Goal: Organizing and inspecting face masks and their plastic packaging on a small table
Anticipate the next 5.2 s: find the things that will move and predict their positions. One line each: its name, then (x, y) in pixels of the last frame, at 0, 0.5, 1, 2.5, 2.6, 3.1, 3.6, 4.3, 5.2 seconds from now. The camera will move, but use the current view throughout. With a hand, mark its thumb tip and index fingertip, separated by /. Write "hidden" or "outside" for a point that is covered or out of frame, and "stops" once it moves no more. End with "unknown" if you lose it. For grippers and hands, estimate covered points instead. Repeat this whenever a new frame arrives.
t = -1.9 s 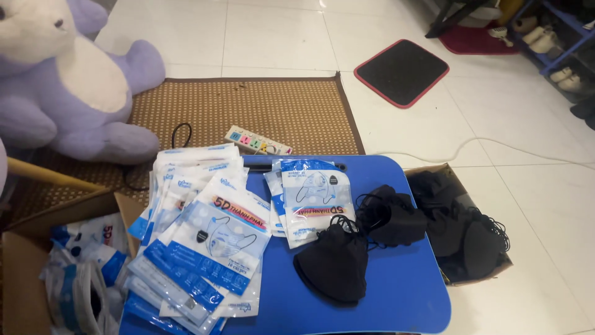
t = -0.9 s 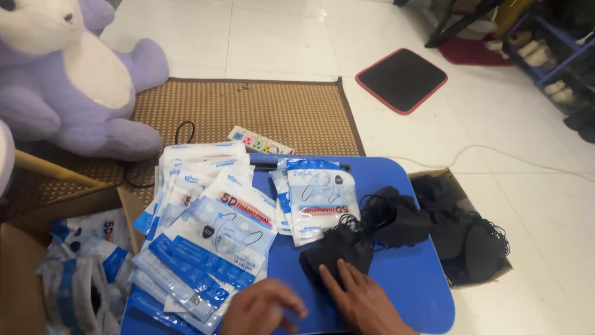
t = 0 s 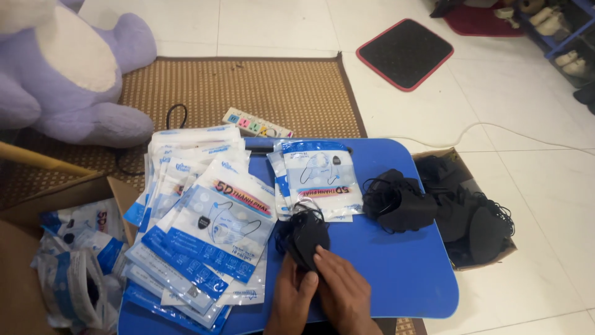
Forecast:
stack of black face masks: (305, 238) (304, 244) (304, 245) (313, 251) stops
right hand: (318, 278)/(316, 258) (317, 276)/(318, 255) (324, 281)/(318, 258) (336, 272)/(327, 269) (334, 271)/(328, 270) (337, 271)/(335, 270) (335, 275)/(331, 260) (335, 270)/(330, 258) (334, 270)/(337, 253)

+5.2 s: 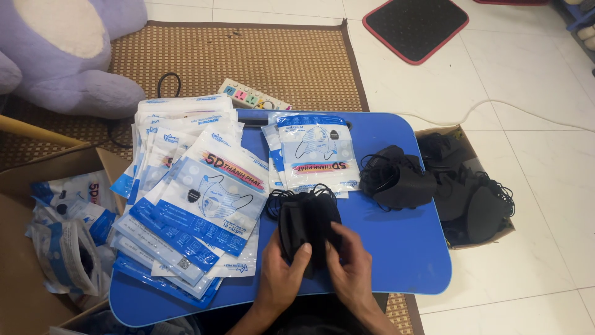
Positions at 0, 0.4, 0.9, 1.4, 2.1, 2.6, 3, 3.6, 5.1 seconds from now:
right hand: (328, 245)/(332, 228) (317, 254)/(314, 236) (331, 245)/(332, 225) (330, 246)/(339, 221) (318, 270)/(316, 230) (319, 267)/(316, 233) (320, 271)/(317, 232) (329, 260)/(312, 240) (330, 252)/(330, 227)

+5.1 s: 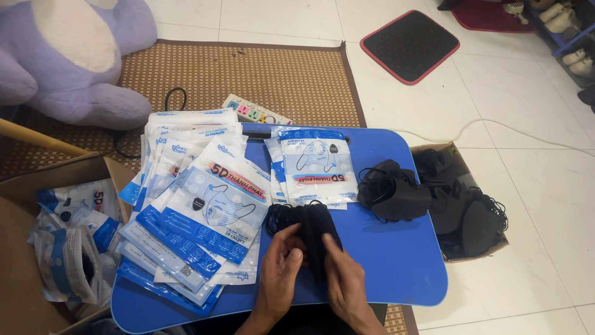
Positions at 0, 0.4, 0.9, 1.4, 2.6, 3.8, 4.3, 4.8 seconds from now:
stack of black face masks: (313, 235) (313, 236) (309, 237) (330, 239) (333, 254) (329, 265) (375, 265) (387, 244)
left hand: (298, 250)/(300, 226) (297, 250)/(300, 226) (297, 251)/(303, 231) (284, 274)/(292, 249) (324, 253)/(323, 233) (318, 259)/(317, 241) (381, 261)/(378, 246) (318, 196)/(323, 184)
right hand: (328, 262)/(329, 237) (312, 271)/(317, 239) (312, 270)/(321, 236) (348, 250)/(368, 219) (347, 259)/(344, 216) (367, 277)/(336, 229) (378, 278)/(366, 248) (391, 254)/(388, 233)

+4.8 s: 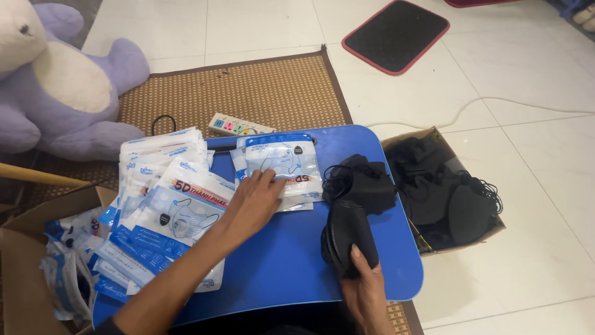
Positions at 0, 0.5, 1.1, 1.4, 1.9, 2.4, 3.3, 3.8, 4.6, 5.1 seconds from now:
stack of black face masks: (350, 238) (345, 237) (353, 238) (353, 237) (352, 237) (352, 236) (354, 237) (350, 237) (346, 238) (314, 268)
blue and white plastic mask pouch: (283, 167) (279, 168) (280, 181) (287, 213) (287, 211) (288, 209) (266, 233) (267, 226) (267, 227) (250, 220)
left hand: (278, 198)/(281, 186) (260, 193)/(269, 199) (262, 207)/(269, 214) (272, 236)/(273, 239) (271, 236)/(278, 233) (271, 244)/(278, 238) (291, 293)/(304, 302) (273, 279)/(275, 262) (258, 272)/(270, 261) (272, 263)/(271, 263)
right hand: (352, 248)/(353, 228) (348, 246)/(349, 227) (353, 247)/(358, 227) (357, 249)/(363, 227) (356, 248)/(361, 226) (356, 247)/(360, 226) (357, 249)/(364, 225) (354, 249)/(359, 225) (350, 250)/(353, 224) (323, 276)/(321, 249)

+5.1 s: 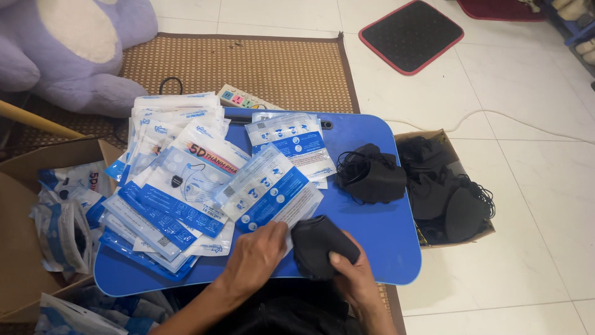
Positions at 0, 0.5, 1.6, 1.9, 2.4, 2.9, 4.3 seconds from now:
stack of black face masks: (323, 247) (314, 247) (324, 232) hidden hidden hidden hidden
blue and white plastic mask pouch: (268, 194) (273, 194) (274, 193) (278, 209) (277, 239) (288, 249) outside
left hand: (284, 237)/(283, 236) (279, 238)/(284, 225) (298, 238)/(297, 245) (305, 257)/(308, 259) (260, 234)/(240, 196) (279, 255)/(284, 244) (284, 248)/(290, 239)
right hand: (333, 254)/(330, 230) (324, 252)/(318, 236) (316, 234)/(343, 199) (318, 241)/(348, 200) (319, 250)/(341, 206) (341, 244)/(347, 219) (173, 329)/(160, 302)

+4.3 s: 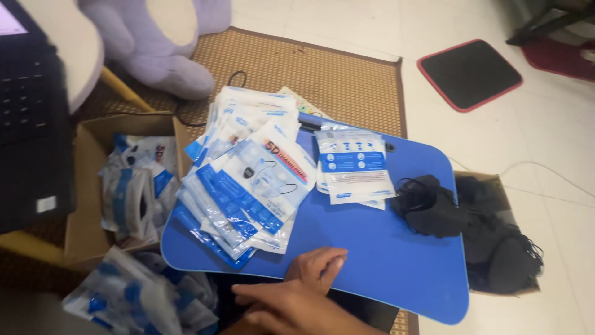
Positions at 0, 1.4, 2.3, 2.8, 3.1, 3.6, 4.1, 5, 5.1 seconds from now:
bundle of black face masks: (430, 207) (430, 207) (414, 191) (412, 191) (404, 191) stops
blue and white plastic mask pouch: (354, 167) (360, 208) (346, 198) stops
right hand: (251, 315)/(235, 285) (382, 230)/(386, 213) (408, 218)/(414, 200) (409, 210)/(409, 197) (421, 216)/(421, 186) (399, 215)/(405, 198) (415, 211)/(418, 207) (406, 212)/(403, 201) (407, 211)/(405, 205)

